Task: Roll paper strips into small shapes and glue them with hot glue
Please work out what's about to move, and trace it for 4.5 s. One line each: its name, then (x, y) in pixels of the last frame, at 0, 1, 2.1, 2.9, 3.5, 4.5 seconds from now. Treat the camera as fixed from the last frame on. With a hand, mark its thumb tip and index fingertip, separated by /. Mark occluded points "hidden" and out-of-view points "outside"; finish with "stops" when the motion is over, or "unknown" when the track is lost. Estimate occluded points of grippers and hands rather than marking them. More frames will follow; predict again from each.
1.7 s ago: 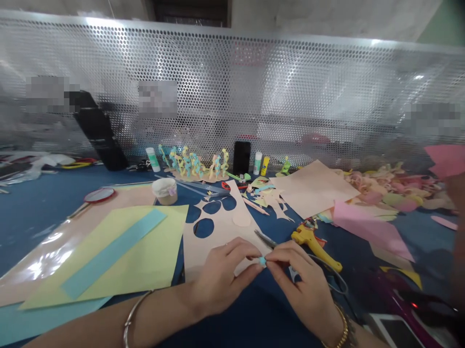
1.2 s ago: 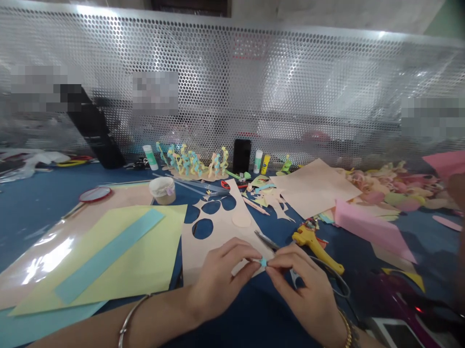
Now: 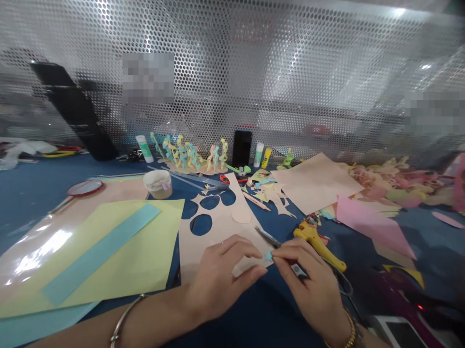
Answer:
small rolled blue paper piece: (270, 256) (266, 262) (265, 259) (265, 261) (266, 258) (250, 261)
left hand: (262, 264)/(263, 258) (256, 259)/(262, 261) (257, 258)/(260, 260) (256, 258)/(261, 259) (257, 260)/(260, 262) (248, 257)/(247, 254)
right hand: (277, 258)/(272, 262) (275, 263)/(269, 266) (276, 263)/(271, 263) (274, 261)/(270, 266) (277, 260)/(270, 257) (268, 274)/(263, 271)

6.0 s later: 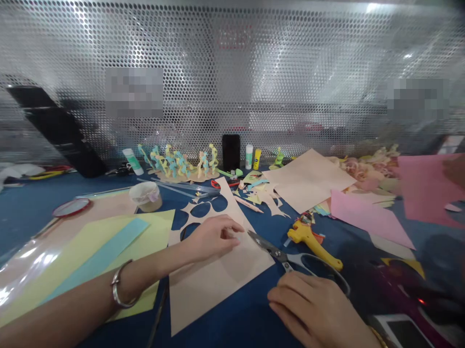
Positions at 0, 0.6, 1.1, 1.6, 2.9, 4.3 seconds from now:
light blue paper strip: (98, 259) (98, 259) (70, 289) (167, 259) (202, 204) (210, 207)
left hand: (238, 241)/(243, 235) (153, 218)/(159, 209) (119, 250)/(104, 246) (186, 218)/(191, 226) (213, 195)/(213, 189) (174, 299)/(185, 248)
right hand: (274, 300)/(270, 307) (277, 295)/(273, 300) (282, 284)/(275, 279) (289, 270)/(280, 259) (272, 302)/(258, 298) (269, 302)/(259, 298)

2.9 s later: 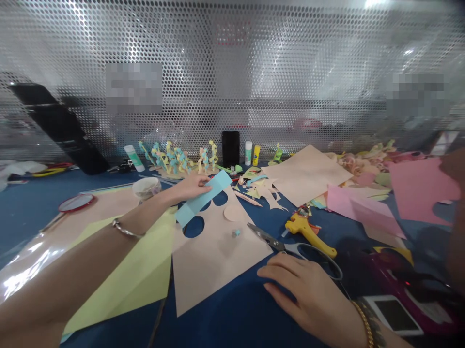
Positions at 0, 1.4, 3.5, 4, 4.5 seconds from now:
yellow paper sheet: (120, 276) (120, 276) hidden hidden (200, 249)
left hand: (214, 188)/(214, 183) (180, 283)/(189, 237) unknown
right hand: (270, 283)/(258, 280) (268, 284)/(259, 281) (270, 290)/(259, 283) (270, 290)/(260, 284) (291, 306)/(271, 245)

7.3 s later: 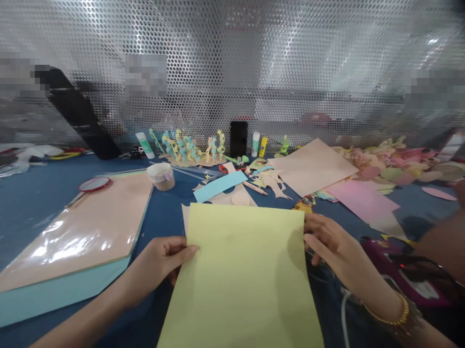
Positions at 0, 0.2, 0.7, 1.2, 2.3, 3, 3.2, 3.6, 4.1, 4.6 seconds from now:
yellow paper sheet: (245, 280) (236, 253) (235, 260) (235, 273) (244, 253) (245, 254) (243, 252) stops
left hand: (201, 246)/(206, 250) (200, 236)/(203, 238) (201, 241)/(206, 241) (192, 235)/(187, 215) unknown
right hand: (306, 234)/(301, 219) (297, 264)/(289, 247) (290, 301)/(274, 302) (299, 281)/(288, 291) (289, 305)/(276, 302) (289, 277)/(284, 278) (287, 275)/(282, 278) (289, 274)/(280, 262) (265, 335)/(257, 289) (286, 320)/(263, 299)

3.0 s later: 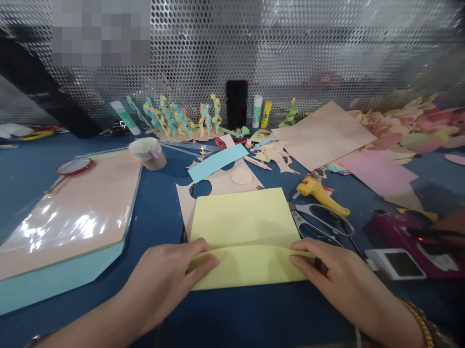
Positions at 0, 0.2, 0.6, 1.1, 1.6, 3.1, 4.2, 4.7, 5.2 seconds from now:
yellow paper sheet: (246, 235) (244, 234) (242, 234) (241, 234) (241, 233) (243, 242) (246, 243) (245, 247) (244, 252)
left hand: (211, 257)/(204, 259) (214, 273)/(228, 252) (238, 312)/(259, 276) (238, 318)/(261, 275) (237, 313)/(261, 277) (232, 318)/(263, 290) (241, 334)/(263, 293) (190, 346)/(216, 309) unknown
right hand: (293, 256)/(288, 256) (292, 254)/(286, 256) (296, 255)/(286, 243) (269, 314)/(260, 270) (292, 300)/(267, 279) (278, 344)/(266, 291) outside/(266, 292) (324, 328)/(306, 287) (338, 289)/(317, 263)

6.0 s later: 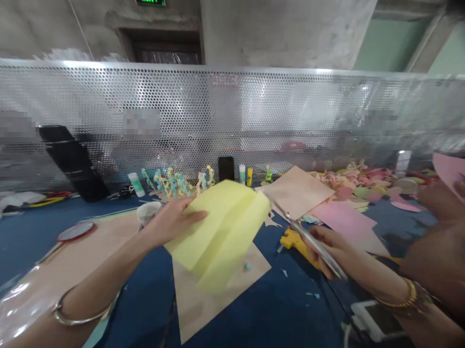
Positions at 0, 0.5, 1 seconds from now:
yellow paper sheet: (220, 232) (234, 215) (247, 207)
gray-handled scissors: (294, 225) (268, 200) (302, 200)
left hand: (208, 213)/(206, 215) (224, 213)/(229, 215) (209, 197)/(222, 199)
right hand: (301, 240)/(305, 251) (255, 218)/(268, 209) (283, 215)/(281, 211)

